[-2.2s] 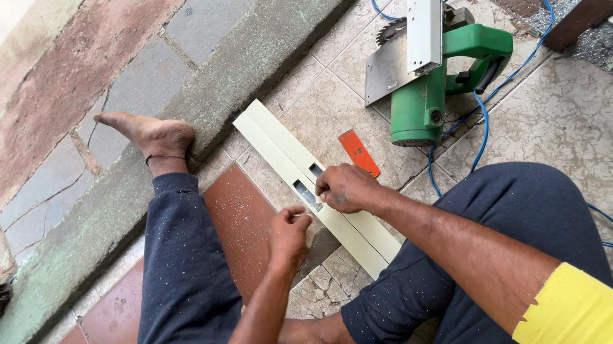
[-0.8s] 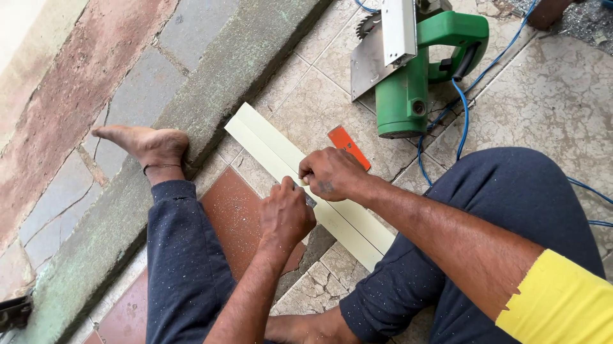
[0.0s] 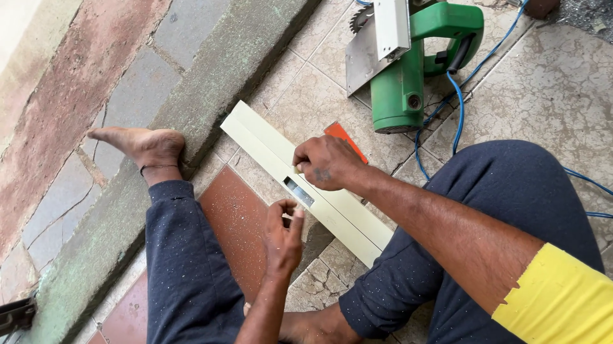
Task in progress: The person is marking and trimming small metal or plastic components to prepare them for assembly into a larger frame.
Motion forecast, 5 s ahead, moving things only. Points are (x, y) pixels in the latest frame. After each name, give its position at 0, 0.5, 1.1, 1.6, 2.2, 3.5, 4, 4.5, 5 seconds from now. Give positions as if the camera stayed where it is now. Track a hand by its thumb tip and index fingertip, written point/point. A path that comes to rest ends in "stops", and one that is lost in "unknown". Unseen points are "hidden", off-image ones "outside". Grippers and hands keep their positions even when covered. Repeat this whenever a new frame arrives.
small cream offcut piece: (299, 169) (299, 161) (307, 152) (301, 148) (302, 143) hidden (306, 146) (310, 140) (325, 160)
left hand: (303, 211)/(295, 209) (309, 207)/(307, 210) (270, 184)/(274, 169) (317, 180)/(298, 172) (312, 172)/(300, 172) unknown
right hand: (301, 167)/(299, 169) (305, 159)/(304, 159) (311, 154)/(309, 155) (309, 147)/(306, 148) (308, 142)/(305, 145) unknown

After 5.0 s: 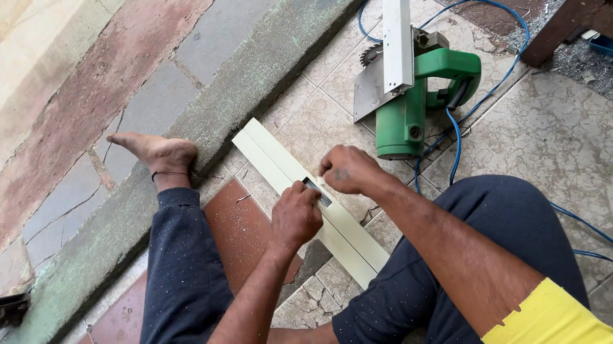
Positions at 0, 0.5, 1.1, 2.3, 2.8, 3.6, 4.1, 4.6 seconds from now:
small cream offcut piece: (321, 179) (327, 199) (325, 189) (316, 180) (313, 178) stops
left hand: (311, 203)/(315, 200) (303, 206)/(317, 199) (306, 208)/(309, 196) (269, 193)/(270, 163) (297, 193)/(308, 197) (292, 182)/(294, 187) (302, 181)/(294, 187) (292, 177)/(289, 189)
right hand: (327, 174)/(320, 173) (335, 197)/(329, 195) (331, 192)/(324, 188) (319, 178)/(317, 177) stops

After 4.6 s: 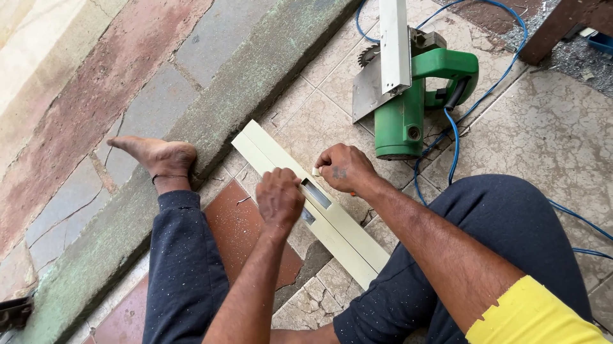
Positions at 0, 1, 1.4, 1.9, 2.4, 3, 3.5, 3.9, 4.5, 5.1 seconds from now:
small cream offcut piece: (316, 172) (315, 175) (311, 185) (310, 185) (310, 184) (312, 182) (314, 181) (321, 177) hidden hidden
left hand: (295, 175)/(292, 187) (282, 204)/(291, 203) (280, 202)/(289, 203) (285, 197)/(285, 196) (288, 196)/(281, 202) (258, 186)/(261, 184) (301, 198)/(295, 197) (290, 209)/(288, 190) (346, 217)/(338, 210) (101, 152)/(164, 137)
right hand: (325, 172)/(319, 174) (321, 175)/(319, 176) (321, 184)/(314, 184) (320, 184)/(314, 184) (318, 184)/(315, 186) (319, 181)/(314, 181) (320, 181)/(319, 181) (327, 176)/(323, 177) (350, 170)/(346, 166) (328, 204)/(329, 206)

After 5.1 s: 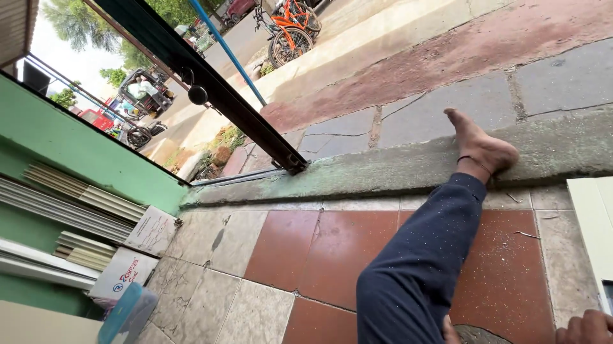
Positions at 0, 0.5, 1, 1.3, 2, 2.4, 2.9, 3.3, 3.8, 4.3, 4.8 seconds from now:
left hand: (443, 112)/(486, 131) outside outside outside outside outside outside/(598, 324) outside/(596, 322) outside/(596, 322) outside/(597, 322) outside/(600, 326)
right hand: (597, 332)/(595, 336) outside outside outside outside outside outside outside outside outside outside

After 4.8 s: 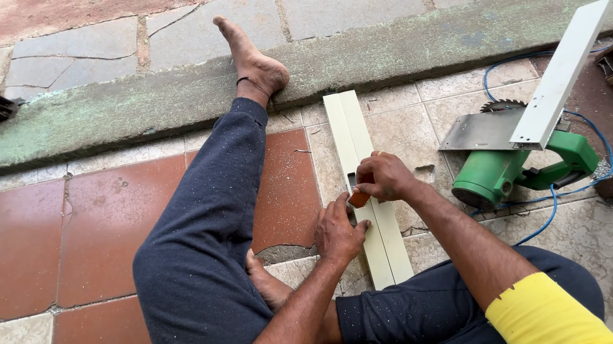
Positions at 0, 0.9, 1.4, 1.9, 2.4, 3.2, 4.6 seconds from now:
flat orange scraper blade: (359, 197) (403, 147) (401, 175) (396, 199) (390, 187) (403, 193) (393, 189)
left hand: (368, 223)/(345, 194) (369, 223)/(345, 191) (383, 244)/(386, 214) (396, 271)/(406, 238) (395, 269)/(405, 242) (396, 270)/(404, 243) (396, 275)/(407, 243)
right hand: (355, 191)/(364, 185) (416, 154)/(413, 135) (413, 183)/(411, 167) (389, 206)/(402, 191) (384, 193)/(397, 180) (411, 202)/(402, 185) (387, 194)/(394, 178)

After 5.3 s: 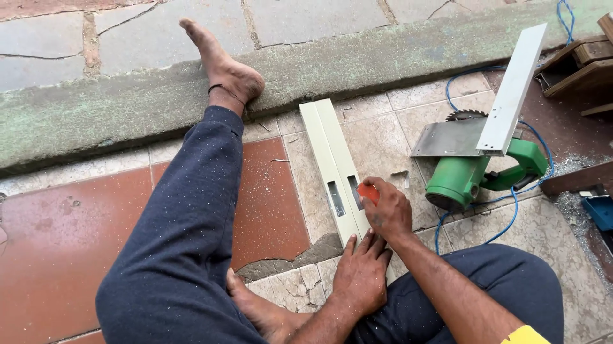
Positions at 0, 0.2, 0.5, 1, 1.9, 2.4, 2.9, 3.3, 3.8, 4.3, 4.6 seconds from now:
flat orange scraper blade: (368, 193) (367, 192) (366, 192) (361, 188) (363, 188) (358, 185) (362, 187) (366, 198) (360, 192) stops
left hand: (379, 276)/(387, 244) (377, 279)/(385, 247) (377, 278)/(386, 246) (378, 284)/(386, 253) (376, 282)/(386, 248) (377, 286)/(383, 251) (379, 286)/(386, 249) (378, 284)/(389, 249) (378, 282)/(389, 251) (381, 287)/(387, 252) (383, 292)/(386, 257)
right hand: (363, 199)/(366, 183) (364, 200)/(366, 183) (364, 204)/(369, 179) (366, 196)/(363, 183) (366, 197)/(367, 175) (366, 190)/(361, 175) (365, 197)/(365, 176) (359, 212)/(368, 189) (364, 196)/(367, 197) (361, 195)/(362, 197) (359, 195)/(365, 201)

